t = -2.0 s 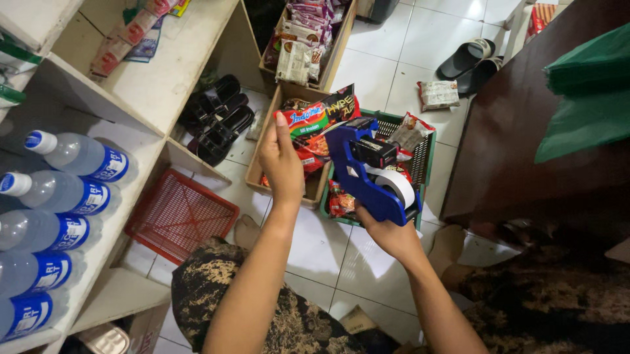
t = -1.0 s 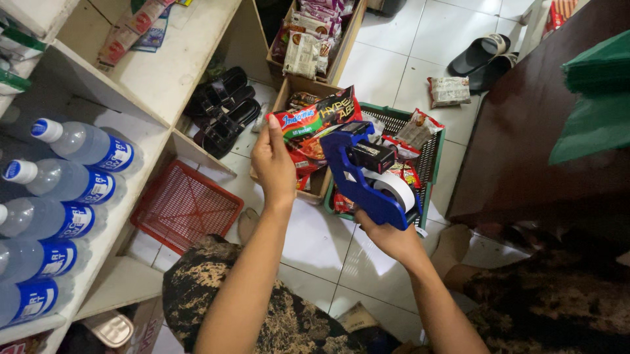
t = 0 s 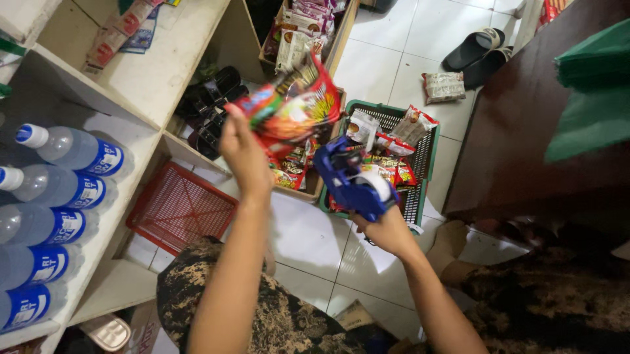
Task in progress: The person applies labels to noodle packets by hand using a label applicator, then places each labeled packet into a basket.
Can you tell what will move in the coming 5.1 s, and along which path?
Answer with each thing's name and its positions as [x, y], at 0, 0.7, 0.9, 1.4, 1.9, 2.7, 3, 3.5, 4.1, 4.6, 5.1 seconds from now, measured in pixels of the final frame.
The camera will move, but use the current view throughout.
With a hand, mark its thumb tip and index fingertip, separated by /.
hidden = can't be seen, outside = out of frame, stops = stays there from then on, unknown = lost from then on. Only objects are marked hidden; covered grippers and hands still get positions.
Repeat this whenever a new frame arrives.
blue price label gun: [354, 180] [449, 139] [447, 144] [447, 139] [428, 148] [355, 166] [348, 167] [362, 166] [370, 155] stops
red Indomie noodle packet: [290, 110] [357, 150] [362, 150] [358, 151] [374, 149] [399, 167] stops
left hand: [235, 111]/[262, 115] [309, 122]/[319, 138] [363, 155]/[340, 131] [352, 141]/[338, 136] [357, 159]/[341, 148] [296, 146]/[291, 130] [288, 153]/[283, 139] [286, 155]/[280, 139] [309, 167]/[303, 139] [310, 155]/[317, 139] [301, 155]/[305, 148]
right hand: [353, 214]/[355, 200] [395, 172]/[412, 153] [395, 173]/[411, 158] [407, 166]/[417, 157] [406, 178]/[414, 173] [342, 198]/[343, 193] [334, 199]/[337, 197] [343, 202]/[341, 198] [361, 183]/[357, 188] [360, 183]/[357, 190] [356, 185]/[359, 193]

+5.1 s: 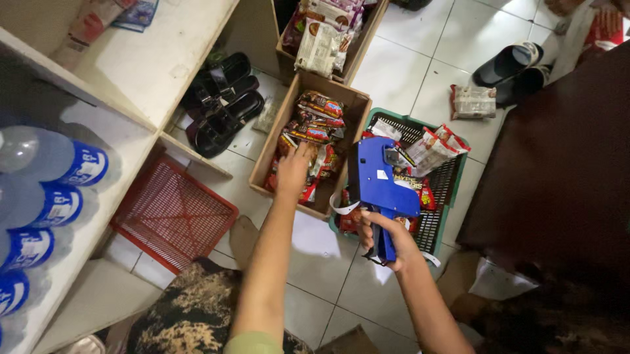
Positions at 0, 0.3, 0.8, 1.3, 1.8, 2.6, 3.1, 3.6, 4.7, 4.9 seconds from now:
blue price label gun: [384, 184] [384, 187] [388, 187] [397, 196] [421, 188] [449, 182] [453, 181] [502, 183] [421, 186] [410, 190]
dark brown Indomie noodle packet: hidden [298, 153] [292, 182] [301, 170] [339, 180] [368, 198] [370, 195] [350, 178] [346, 179] [337, 184]
left hand: [303, 161]/[309, 153] [291, 159]/[292, 152] [265, 159]/[252, 164] [259, 150]/[249, 164] [287, 156]/[281, 163] [342, 167]/[348, 163] [334, 158]/[344, 167] [320, 169]/[322, 174] [312, 164]/[312, 165] [307, 167]/[309, 169]
right hand: [367, 214]/[368, 223] [371, 219]/[362, 221] [379, 219]/[363, 226] [376, 231]/[375, 240] [390, 223]/[375, 213] [393, 222]/[396, 195] [404, 215]/[407, 195] [449, 205]/[452, 198] [391, 221]/[396, 213] [380, 225]/[385, 218]

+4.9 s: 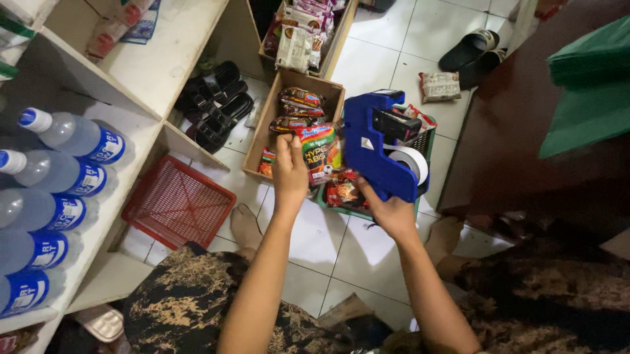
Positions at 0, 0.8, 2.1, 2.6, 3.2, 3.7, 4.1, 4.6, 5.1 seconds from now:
blue price label gun: [382, 148] [359, 160] [415, 143] [426, 146] [444, 134] [373, 147] [384, 147] [385, 137] [396, 82]
dark brown Indomie noodle packet: [323, 151] [298, 124] [343, 146] [382, 146] hidden hidden hidden hidden hidden
red Indomie noodle packet: hidden hidden hidden [305, 145] [305, 145] [305, 145] [309, 146] [310, 127] [315, 150]
left hand: [296, 139]/[298, 142] [266, 123]/[268, 125] [312, 139]/[314, 142] [356, 166]/[351, 154] [297, 162]/[299, 154] [291, 162]/[290, 149] [322, 157]/[306, 147] [304, 138]/[293, 129] [294, 132]/[291, 119]
right hand: [361, 179]/[365, 175] [353, 197]/[356, 190] [398, 172]/[404, 163] [408, 172]/[414, 168] [417, 168]/[422, 163] [360, 178]/[362, 177] [369, 174]/[370, 172] [366, 165]/[374, 159] [374, 141]/[374, 122]

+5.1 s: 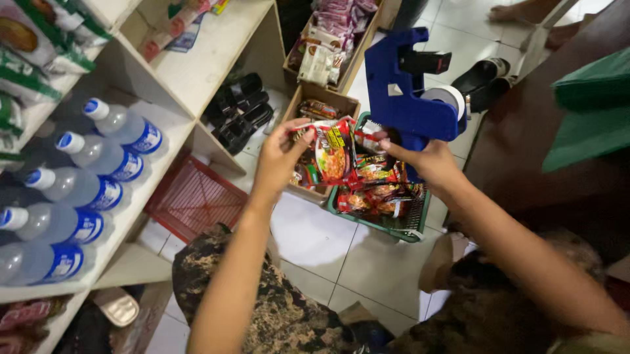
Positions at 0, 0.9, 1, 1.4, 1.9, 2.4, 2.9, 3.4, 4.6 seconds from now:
blue price label gun: [408, 93] [430, 83] [432, 87] [453, 91] [463, 98] [461, 99] [460, 98] [463, 99] [457, 101]
red Indomie noodle packet: [331, 150] [362, 142] [363, 144] [373, 148] [378, 145] [376, 144] [376, 148] [375, 148] [356, 114]
left hand: [312, 134]/[308, 123] [351, 127]/[350, 110] [352, 130]/[351, 112] [362, 132]/[361, 113] [364, 123]/[367, 109] [358, 115]/[363, 105] [357, 112]/[361, 111] [360, 113]/[359, 117] [309, 105]/[321, 99]
right hand: [386, 146]/[386, 129] [391, 136]/[396, 120] [395, 137]/[398, 124] [406, 145]/[409, 122] [413, 142]/[418, 129] [414, 135]/[414, 129] [413, 136]/[411, 131] [410, 137]/[413, 125] [417, 140]/[412, 135]

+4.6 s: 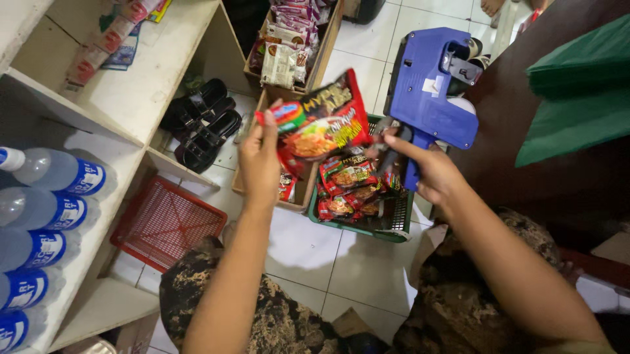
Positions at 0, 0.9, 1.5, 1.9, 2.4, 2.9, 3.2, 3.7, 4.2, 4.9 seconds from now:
blue price label gun: [431, 93] [339, 174] [344, 169] [343, 169] [347, 172] [386, 155] [410, 115] [429, 115] [421, 124] [343, 119]
red Indomie noodle packet: [319, 123] [271, 137] [277, 133] [282, 130] [281, 128] [293, 132] [317, 138] [362, 139] [351, 174] [351, 174]
left hand: [269, 117]/[285, 107] [243, 128]/[251, 118] [252, 119]/[265, 108] [260, 118]/[280, 121] [255, 119]/[276, 118] [260, 106]/[269, 106] [283, 112]/[295, 112] [330, 150]/[325, 143] [315, 161]/[310, 147] [301, 156]/[303, 135]
right hand: [392, 140]/[388, 134] [321, 208]/[325, 204] [324, 204]/[332, 195] [330, 200]/[334, 192] [336, 206]/[341, 202] [358, 187]/[368, 180] [366, 151]/[378, 136] [397, 141]/[408, 135] [393, 148]/[400, 143] [322, 140]/[323, 138]

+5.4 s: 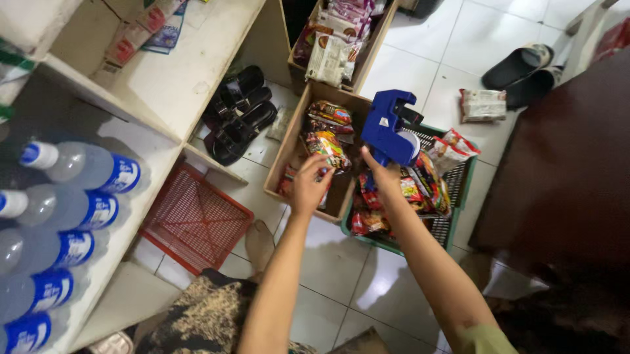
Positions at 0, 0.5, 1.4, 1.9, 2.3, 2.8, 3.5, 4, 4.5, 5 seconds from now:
blue price label gun: [390, 130] [433, 113] [477, 95] [471, 106] [483, 107] [491, 107] [496, 105] [429, 148] [406, 172] [450, 127]
dark brown Indomie noodle packet: [327, 150] [358, 174] [370, 136] [371, 153] [376, 148] [386, 149] [368, 158] [352, 117] [335, 115] [371, 163]
left hand: [333, 170]/[330, 166] [322, 207]/[341, 189] [336, 128]/[334, 104] [320, 130]/[339, 127] [320, 127]/[333, 133] [368, 134]/[345, 111] [350, 148]/[340, 140] [335, 120]/[333, 115] [312, 114]/[312, 111] [358, 156]/[347, 149]
right hand: [365, 151]/[374, 145] [390, 143]/[387, 133] [421, 144]/[420, 134] [419, 162]/[421, 149] [429, 154]/[431, 146] [434, 156]/[437, 149] [456, 154]/[461, 145] [415, 193]/[422, 183] [403, 210]/[410, 180] [438, 171]/[442, 162]

